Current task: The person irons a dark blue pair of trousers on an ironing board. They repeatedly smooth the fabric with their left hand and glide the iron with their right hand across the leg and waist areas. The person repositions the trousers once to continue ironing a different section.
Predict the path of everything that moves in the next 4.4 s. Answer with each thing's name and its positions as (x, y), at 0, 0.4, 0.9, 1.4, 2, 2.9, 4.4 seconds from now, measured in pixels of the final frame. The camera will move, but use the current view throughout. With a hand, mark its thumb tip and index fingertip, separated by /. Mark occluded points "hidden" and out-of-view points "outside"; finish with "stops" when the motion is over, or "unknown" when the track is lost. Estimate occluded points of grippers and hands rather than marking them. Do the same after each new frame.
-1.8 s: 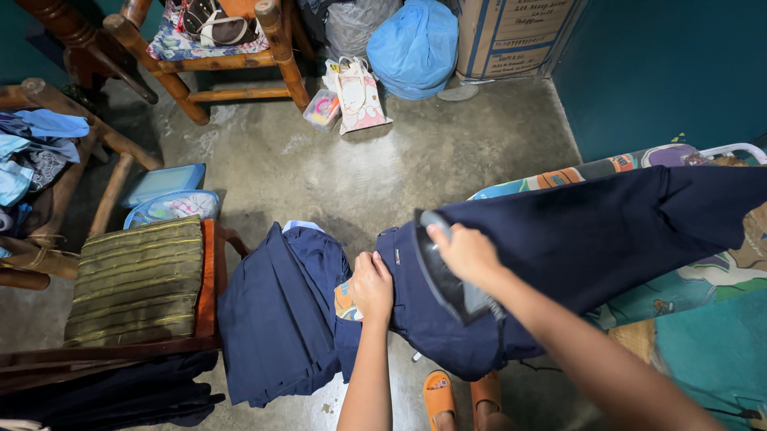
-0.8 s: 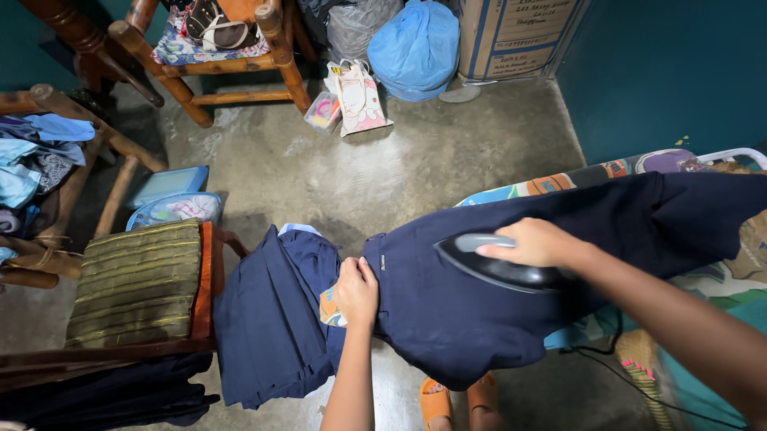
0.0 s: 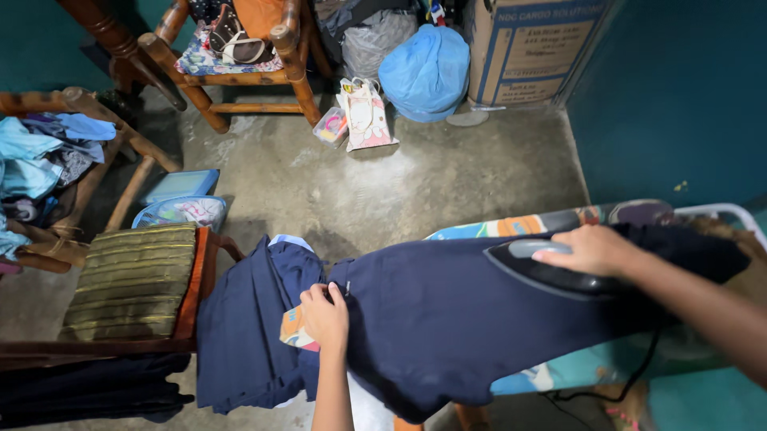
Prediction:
gray and black clothes iron: (557, 269) (507, 272) (517, 263) (516, 263) (484, 272) (488, 299) (493, 298)
dark blue trousers: (515, 303) (517, 306) (519, 301) (516, 303) (508, 303) (458, 315) (456, 306)
left hand: (333, 285)/(327, 292) (363, 292)/(328, 300) (351, 279)/(333, 288) (353, 277)/(339, 287) (347, 280)/(337, 288) (306, 276)/(290, 289) (380, 291)/(362, 265)
right hand: (542, 258)/(561, 256) (485, 265)/(501, 253) (497, 257)/(509, 239) (495, 253)/(509, 237) (461, 262)/(486, 255) (468, 270)/(495, 290) (478, 272)/(500, 283)

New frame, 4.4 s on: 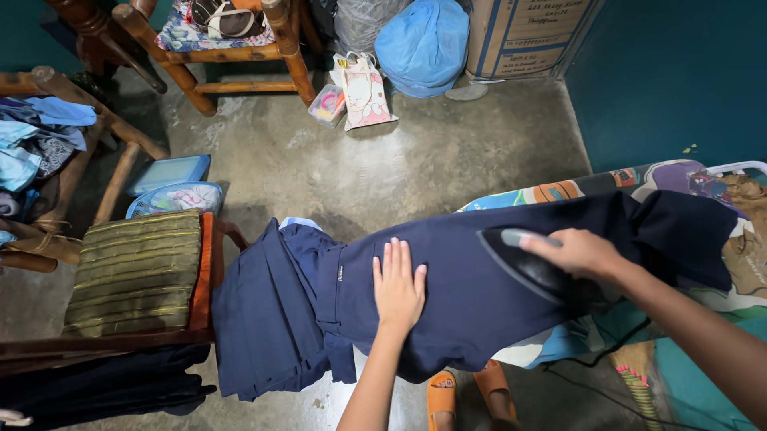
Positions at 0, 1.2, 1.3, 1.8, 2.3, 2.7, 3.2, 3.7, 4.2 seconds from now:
gray and black clothes iron: (542, 268) (448, 286) (441, 275) (424, 265) (428, 268) (516, 257) (536, 257) (466, 300) (484, 329)
left hand: (423, 267)/(402, 242) (343, 240)/(333, 253) (343, 240)/(334, 247) (339, 244)/(328, 249) (343, 246)/(333, 252) (373, 258)/(351, 236) (423, 265)/(409, 239) (366, 271)/(348, 254) (345, 273)/(338, 259)
right hand: (528, 242)/(546, 253) (426, 257)/(447, 269) (419, 245)/(440, 257) (403, 231)/(422, 245) (406, 232)/(431, 238) (500, 225)/(523, 231) (521, 219)/(532, 233) (446, 287)/(472, 290) (465, 325)/(487, 320)

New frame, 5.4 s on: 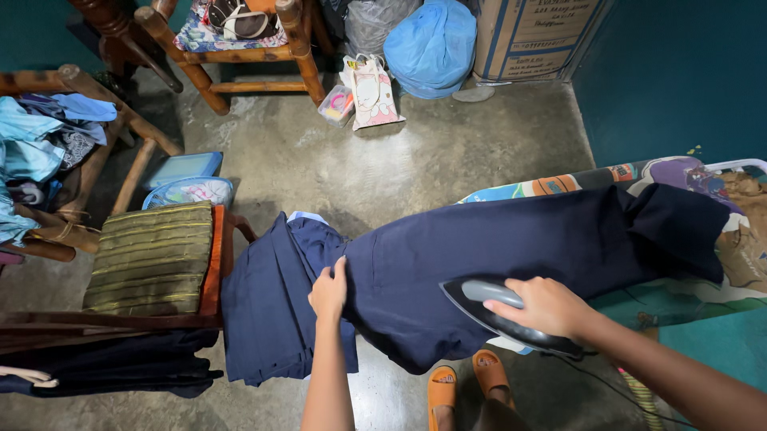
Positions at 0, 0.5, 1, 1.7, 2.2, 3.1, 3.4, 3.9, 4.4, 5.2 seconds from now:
gray and black clothes iron: (509, 314) (556, 249) (539, 262) (551, 224) (483, 220) (503, 313) (458, 309) (521, 328) (485, 296) (496, 277)
dark blue trousers: (503, 261) (508, 266) (490, 271) (504, 260) (504, 260) (510, 257) (508, 257) (512, 269) stops
left hand: (344, 259)/(327, 266) (346, 247)/(332, 257) (322, 257)/(292, 254) (414, 257)/(393, 236) (376, 275)/(359, 261) (349, 294)/(352, 271) (347, 294)/(353, 269) (347, 295)/(348, 277) (358, 285)/(348, 276) (370, 282)/(349, 275)
right hand: (490, 305)/(516, 304) (543, 222)/(568, 226) (522, 242)/(538, 241) (533, 217)/(544, 202) (459, 211)/(477, 203) (486, 320)/(480, 296) (433, 311)/(453, 296) (500, 330)/(515, 313) (462, 280)/(488, 270) (471, 263)/(492, 257)

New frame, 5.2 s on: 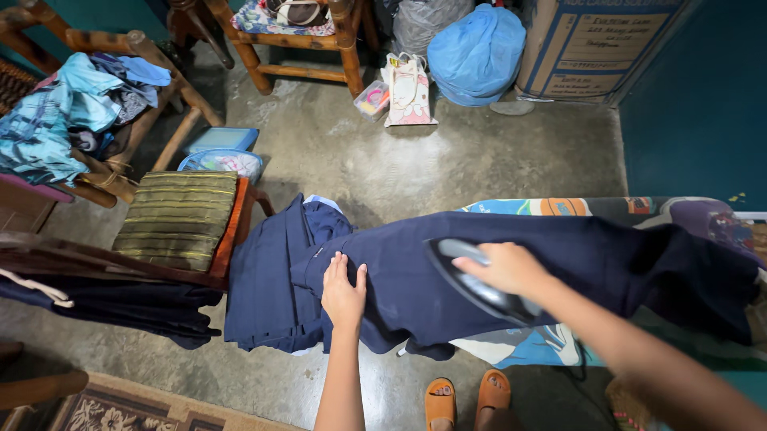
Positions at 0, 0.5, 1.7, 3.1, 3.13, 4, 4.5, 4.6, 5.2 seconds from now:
gray and black clothes iron: (482, 280) (505, 252) (572, 251) (599, 257) (596, 257) (474, 222) (576, 243) (594, 246) (514, 242)
dark blue trousers: (497, 271) (497, 271) (455, 282) (506, 278) stops
left hand: (361, 266)/(343, 256) (358, 268)/(342, 259) (586, 249)/(542, 230) (475, 255)/(461, 244) (468, 258)/(453, 246) (420, 253)/(399, 237) (419, 255)/(397, 239) (419, 255)/(397, 240) (408, 257)/(393, 243)
right hand: (458, 262)/(482, 260) (485, 233)/(510, 230) (709, 278)/(712, 265) (580, 241)/(589, 250) (576, 240)/(584, 247) (449, 202)/(467, 200) (561, 219)/(575, 217) (582, 224)/(602, 226) (493, 226)/(514, 224)

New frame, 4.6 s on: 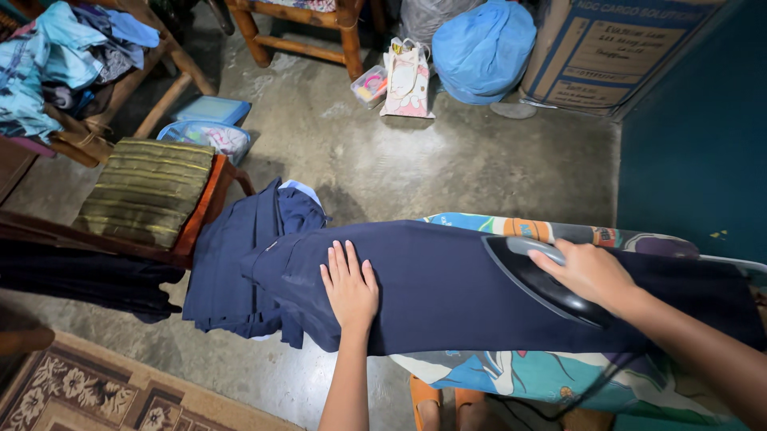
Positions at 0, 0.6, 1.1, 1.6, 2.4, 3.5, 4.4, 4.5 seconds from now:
gray and black clothes iron: (545, 279) (462, 264) (364, 265) (415, 344) (376, 337) (371, 338) (408, 272) (419, 293)
left hand: (366, 263)/(346, 243) (354, 264)/(342, 246) (273, 266)/(243, 260) (276, 256)/(256, 263) (287, 276)/(257, 263) (300, 264)/(293, 249) (315, 262)/(299, 248) (314, 263)/(298, 248)
right hand: (536, 255)/(559, 258) (442, 244)/(467, 245) (335, 251)/(365, 251) (397, 340)/(420, 330) (353, 321)/(385, 322) (351, 315)/(381, 328) (393, 230)/(417, 247) (401, 253)/(425, 270)

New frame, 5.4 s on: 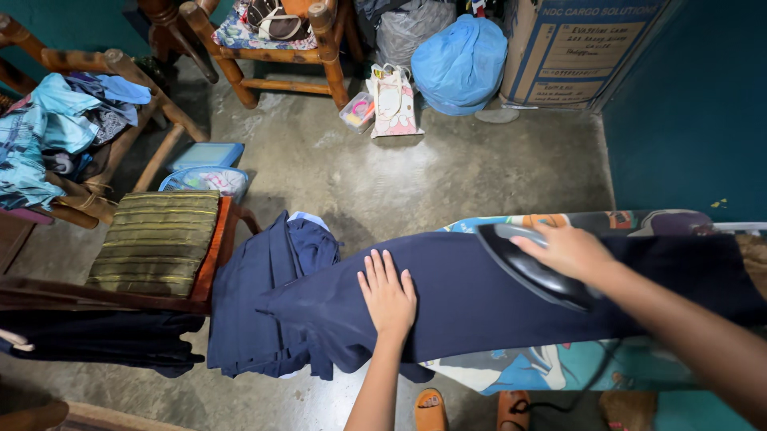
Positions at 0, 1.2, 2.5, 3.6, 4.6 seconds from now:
gray and black clothes iron: (537, 266) (472, 242) (444, 252) (488, 351) (530, 345)
left hand: (405, 272)/(383, 253) (393, 281)/(372, 270) (358, 298)/(339, 286) (355, 307)/(346, 292) (379, 301)/(364, 281)
right hand: (519, 242)/(536, 228) (443, 235)/(466, 227) (412, 244)/(440, 238) (466, 358)/(491, 346) (507, 342)/(535, 337)

